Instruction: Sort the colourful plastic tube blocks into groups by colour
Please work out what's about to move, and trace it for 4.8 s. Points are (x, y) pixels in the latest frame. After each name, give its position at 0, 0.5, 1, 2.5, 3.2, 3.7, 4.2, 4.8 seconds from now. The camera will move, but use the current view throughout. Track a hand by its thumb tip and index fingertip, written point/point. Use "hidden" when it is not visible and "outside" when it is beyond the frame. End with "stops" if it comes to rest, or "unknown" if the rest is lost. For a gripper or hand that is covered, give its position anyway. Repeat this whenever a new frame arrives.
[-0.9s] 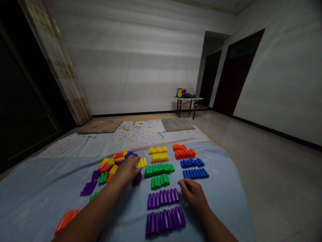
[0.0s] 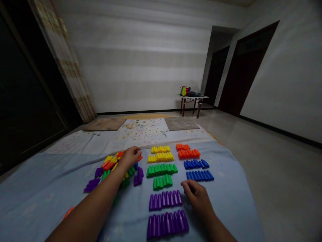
purple tube block: (140, 173) (140, 173) (135, 177) (124, 181) (172, 183) (190, 200) (171, 213) (155, 222)
left hand: (142, 153)/(141, 151) (135, 178)/(135, 174) (129, 182)/(131, 176) (118, 185)/(121, 178) (134, 193)/(137, 185) (137, 197)/(139, 190) (137, 198)/(140, 192) (136, 199)/(140, 194)
right hand: (183, 183)/(181, 189) (183, 185)/(182, 190) (184, 186)/(182, 190) (135, 197)/(134, 181) (173, 182)/(170, 183) (192, 202)/(189, 191) (174, 228)/(167, 203) (158, 241)/(149, 216)

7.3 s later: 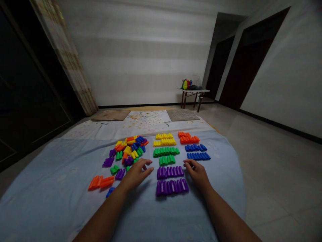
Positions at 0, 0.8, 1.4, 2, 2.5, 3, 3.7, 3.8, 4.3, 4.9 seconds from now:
purple tube block: (120, 174) (120, 174) (131, 169) (169, 169) (165, 171) (165, 171) (165, 171) (165, 171) hidden hidden
purple tube block: (128, 161) (128, 161) (128, 161) (128, 161) (128, 161) (128, 161) (146, 173) (145, 171) (169, 166) (172, 169)
single green tube block: (128, 169) (128, 169) (128, 169) (128, 169) (128, 169) (128, 169) (139, 177) (138, 177) stops
left hand: (153, 168)/(153, 164) (123, 176)/(125, 172) (133, 174)/(134, 167) (169, 174)/(169, 166) (163, 166)/(160, 159) (126, 162)/(126, 158) (145, 169)/(145, 165) (147, 173)/(145, 168) (167, 172)/(168, 158) (175, 174)/(176, 161)

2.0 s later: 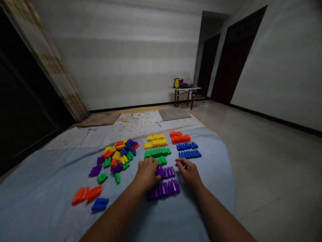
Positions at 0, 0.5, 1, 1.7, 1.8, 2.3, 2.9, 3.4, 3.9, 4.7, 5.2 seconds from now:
purple tube block: (117, 167) (117, 167) (117, 167) (136, 179) (136, 176) (159, 169) (163, 171) (160, 173) stops
purple tube block: hidden hidden hidden (118, 167) (118, 167) (118, 167) (118, 167) (118, 167) (118, 167) (115, 174) (115, 173)
single green tube block: (117, 178) (117, 178) (117, 178) (128, 184) (128, 184) (125, 184) stops
left hand: (159, 177)/(160, 168) (152, 169)/(150, 162) (114, 169)/(114, 165) (135, 174)/(135, 170) (136, 179)/(135, 173) (157, 175)/(158, 161) (166, 176)/(166, 163) (123, 166)/(124, 162) (117, 174)/(116, 168) (114, 178)/(120, 167) (115, 177)/(120, 170)

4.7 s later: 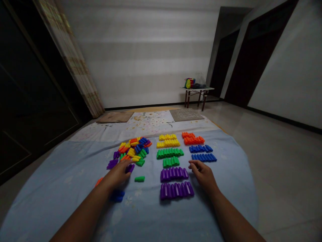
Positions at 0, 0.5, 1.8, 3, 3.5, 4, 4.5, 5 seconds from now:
purple tube block: (130, 168) (129, 168) (160, 175) stops
orange tube block: (125, 159) (125, 159) (125, 159) (131, 168) (133, 168) (135, 167) (145, 162) (150, 168)
left hand: (129, 172)/(134, 162) (130, 172)/(134, 165) (157, 177)/(158, 165) (134, 169)/(134, 166) unknown

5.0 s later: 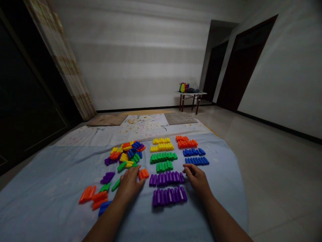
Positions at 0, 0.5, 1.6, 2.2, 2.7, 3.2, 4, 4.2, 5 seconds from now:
orange tube block: (143, 174) (142, 176) (179, 145) (192, 137) (187, 137) stops
left hand: (143, 177)/(141, 167) (132, 177)/(136, 173) (132, 175)/(133, 171) (133, 174)/(133, 170) (132, 174)/(133, 171) (133, 174)/(133, 172) (135, 178)/(139, 176) (134, 177)/(139, 177) (142, 181)/(146, 180)
right hand: (186, 168)/(183, 167) (172, 169)/(169, 166) (178, 147)/(175, 140) (193, 138)/(188, 134) (188, 139)/(184, 136) (189, 141)/(184, 137) (169, 154)/(164, 152) (154, 168)/(148, 167) (186, 162)/(183, 160)

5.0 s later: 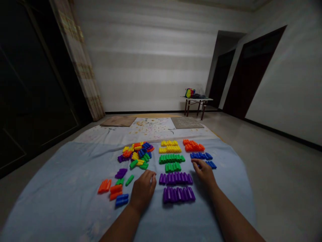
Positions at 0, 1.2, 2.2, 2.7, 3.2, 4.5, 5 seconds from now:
blue tube block: (122, 200) (139, 174) (157, 172) (156, 171) (183, 160) (202, 162) (201, 161)
orange tube block: (105, 186) (105, 186) (114, 179) (116, 175) (119, 176) stops
left hand: (154, 177)/(157, 177) (142, 176)/(142, 169) (119, 176)/(114, 169) (120, 168)/(118, 165) (123, 169)/(124, 165) (157, 182)/(159, 177) (156, 183)/(159, 178)
right hand: (194, 164)/(191, 162) (192, 164)/(188, 162) (185, 165)/(182, 164) (154, 176)/(157, 168) (183, 163)/(180, 160) (200, 163)/(201, 159) (196, 160)/(199, 157)

